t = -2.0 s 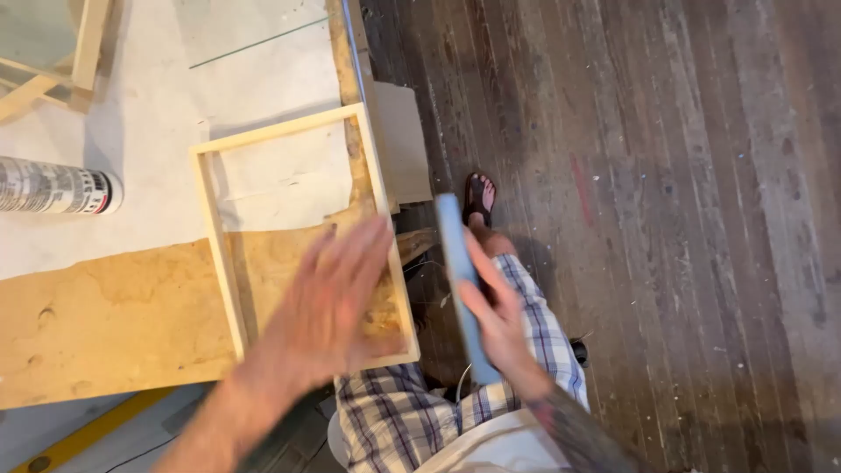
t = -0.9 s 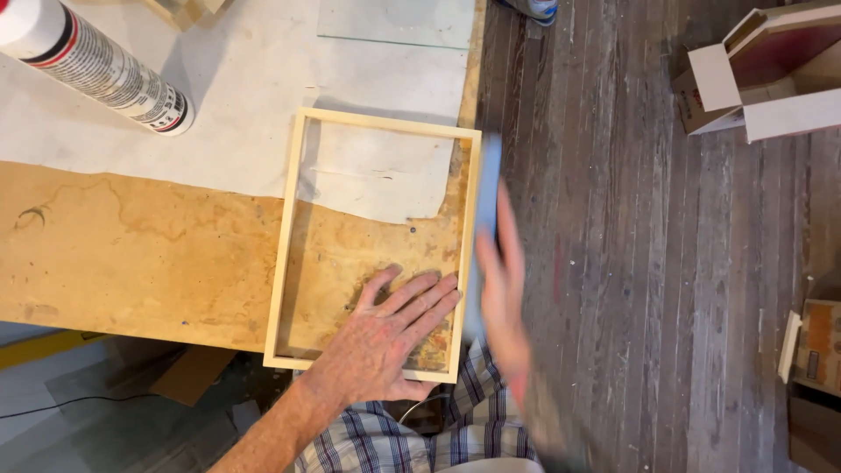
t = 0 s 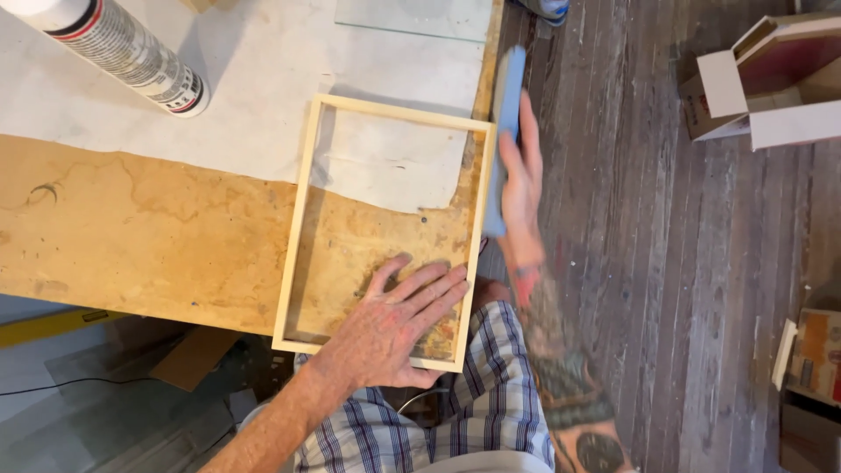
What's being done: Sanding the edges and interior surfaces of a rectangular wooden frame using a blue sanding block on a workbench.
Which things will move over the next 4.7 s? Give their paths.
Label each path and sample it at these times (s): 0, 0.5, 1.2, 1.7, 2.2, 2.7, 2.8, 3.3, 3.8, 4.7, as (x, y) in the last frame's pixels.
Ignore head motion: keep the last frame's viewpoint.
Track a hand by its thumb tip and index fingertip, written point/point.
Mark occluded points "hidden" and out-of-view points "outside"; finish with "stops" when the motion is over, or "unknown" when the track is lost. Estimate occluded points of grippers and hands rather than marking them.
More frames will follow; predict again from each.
rectangular wooden frame: (388, 233) (386, 229) (387, 233) (393, 230) (388, 230) (388, 227) (388, 228) (389, 234) (378, 230) (368, 250)
blue sanding block: (505, 142) (502, 143) (484, 301) (510, 393) (505, 167) (482, 250) (497, 158) (479, 218) (555, 341) (545, 378)
left hand: (454, 377)/(468, 284) (448, 373)/(466, 281) (443, 376)/(463, 283) (449, 373)/(455, 270) (435, 375)/(441, 301) (434, 376)/(437, 298) (434, 373)/(439, 299) (437, 376)/(440, 301) (401, 135)/(414, 111) (253, 217)/(245, 213)
right hand: (506, 135)/(524, 97) (503, 136)/(524, 98) (477, 296)/(501, 248) (508, 393)/(531, 348) (494, 165)/(516, 119) (472, 248)/(486, 201) (489, 160)/(507, 112) (477, 229)/(487, 181) (558, 329)/(569, 298) (548, 358)/(559, 323)

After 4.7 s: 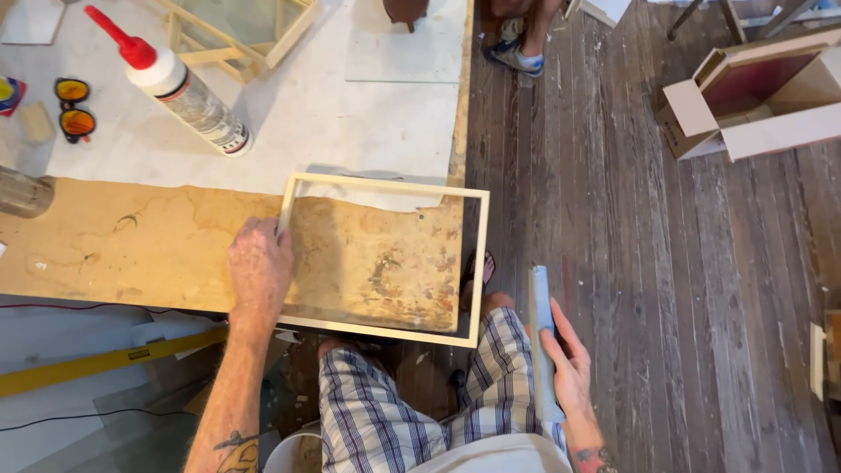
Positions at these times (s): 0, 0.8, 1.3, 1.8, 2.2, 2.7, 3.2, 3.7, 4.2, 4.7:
rectangular wooden frame: (381, 259) (365, 250) (364, 251) (359, 248) (360, 250) (362, 249) (367, 253) stops
blue sanding block: (544, 352) (474, 347) (470, 341) (470, 322) (477, 229) (478, 243) (474, 246) (478, 236) (477, 222) (476, 221)
left hand: (286, 231)/(280, 229) (458, 345)/(460, 276) (452, 344)/(462, 287) (453, 344)/(460, 279) (453, 341)/(460, 278) (455, 341)/(463, 276) (451, 350)/(461, 285) stops
right hand: (543, 332)/(552, 303) (471, 343)/(485, 303) (469, 332)/(486, 292) (468, 315)/(487, 277) (472, 227)/(490, 193) (475, 236)/(490, 203) (467, 235)/(482, 199) (476, 236)/(490, 201) (477, 218)/(487, 188) (476, 217)/(486, 187)

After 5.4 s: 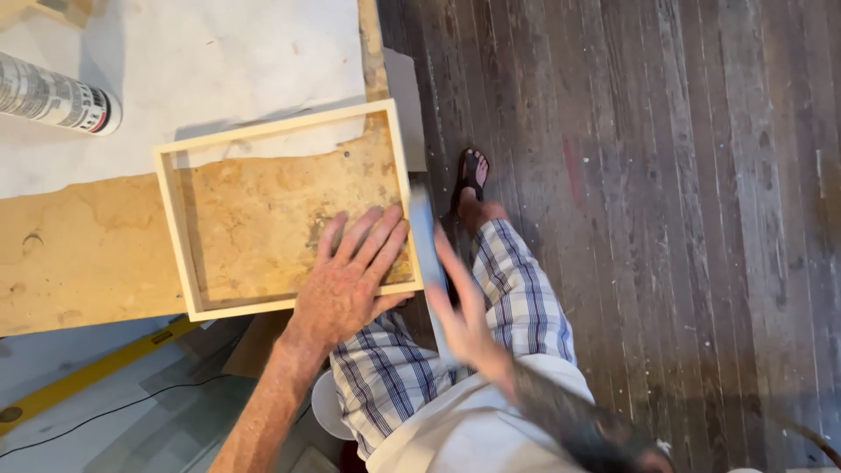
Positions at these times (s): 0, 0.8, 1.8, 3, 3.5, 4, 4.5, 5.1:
blue sanding block: (432, 277) (434, 286) (423, 256) (420, 184) (421, 219) (413, 238) (407, 252) (542, 241)
left hand: (419, 296)/(408, 225) (415, 296)/(406, 226) (414, 301)/(403, 224) (417, 294)/(405, 225) (415, 297)/(405, 223) (416, 297)/(398, 223) (416, 297)/(392, 219) (400, 248)/(394, 251)
right hand: (427, 281)/(436, 233) (427, 288)/(435, 239) (417, 257)/(428, 203) (407, 183)/(422, 132) (411, 215)/(423, 162) (407, 251)/(390, 209) (408, 272)/(393, 227) (539, 228)/(552, 195)

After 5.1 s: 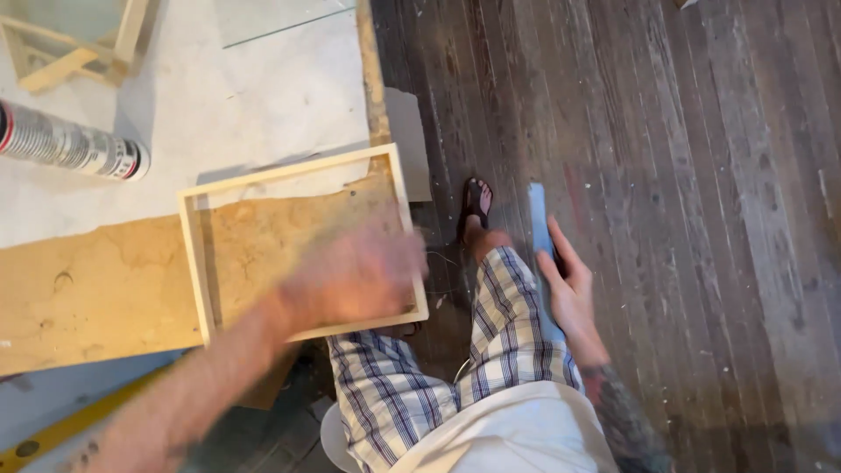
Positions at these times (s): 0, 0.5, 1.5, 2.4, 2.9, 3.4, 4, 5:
blue sanding block: (544, 265) (567, 278) (428, 245) (435, 298) (436, 300) (434, 315) (534, 335) (433, 214)
left hand: (406, 275)/(400, 279) (419, 322)/(408, 271) (416, 324)/(421, 275) (420, 317)/(415, 266) (416, 316)/(414, 266) (414, 327)/(411, 267) (415, 330)/(407, 261) (416, 332)/(401, 277)
right hand: (540, 253)/(552, 221) (563, 272)/(572, 235) (423, 241)/(431, 198) (430, 299)/(437, 250) (433, 304)/(441, 257) (429, 316)/(439, 266) (534, 337)/(553, 298) (425, 215)/(426, 167)

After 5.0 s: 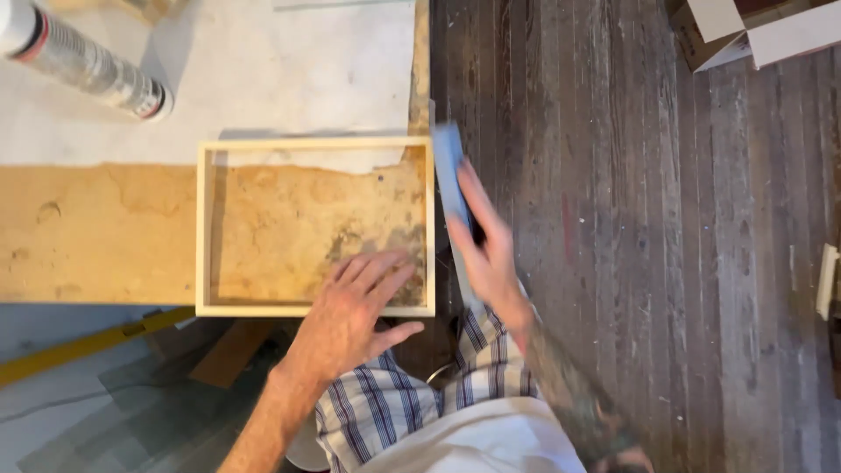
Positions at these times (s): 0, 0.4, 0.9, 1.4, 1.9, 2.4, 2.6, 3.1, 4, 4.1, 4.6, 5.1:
rectangular wooden frame: (315, 226) (311, 226) (307, 225) (340, 257) (353, 191) stops
blue sanding block: (459, 215) (443, 321) (447, 359) (557, 357) (532, 332) (467, 290) (463, 263) (445, 126) (445, 332) (444, 255) (443, 283) (442, 268)
left hand: (419, 329)/(415, 272) (404, 317)/(392, 270) (401, 331)/(392, 258) (338, 171)/(339, 164) (275, 182)/(270, 192) (411, 323)/(418, 312) (405, 315)/(412, 311) (417, 317)/(433, 257) (430, 327)/(428, 256) stops
right hand: (450, 215)/(462, 168) (441, 347)/(428, 314) (450, 388)/(437, 352) (556, 359)/(581, 313) (531, 333)/(557, 290) (465, 282)/(481, 240) (462, 257)/(476, 216) (441, 118)/(454, 83) (440, 330)/(456, 285) (432, 248)/(449, 206) (435, 277)/(449, 234) (431, 266)/(448, 223)

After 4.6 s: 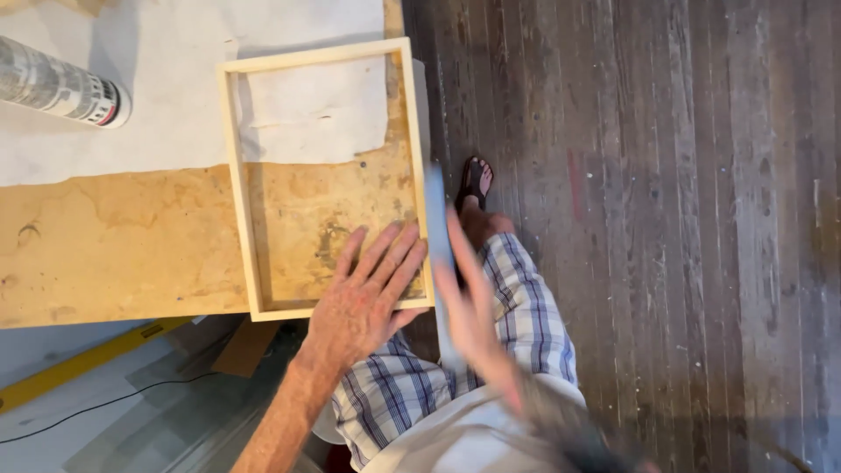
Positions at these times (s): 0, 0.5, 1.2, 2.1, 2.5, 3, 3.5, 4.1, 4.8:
blue sanding block: (443, 268) (441, 252) (427, 111) (445, 241) (437, 175) (434, 173) (433, 141) (446, 256) (437, 211)
left hand: (435, 310)/(427, 242) (434, 309)/(426, 241) (423, 307)/(425, 240) (443, 321)/(425, 220) (429, 316)/(424, 218) (443, 320)/(424, 218) (441, 325)/(422, 221) (439, 318)/(424, 219) (442, 317)/(425, 222)
right hand: (434, 262)/(445, 214) (429, 251)/(443, 202) (425, 104)/(436, 55) (437, 237)/(457, 187) (426, 172)/(446, 120) (427, 172)/(443, 119) (424, 135)/(444, 83) (440, 265)/(450, 215) (430, 214)/(444, 165)

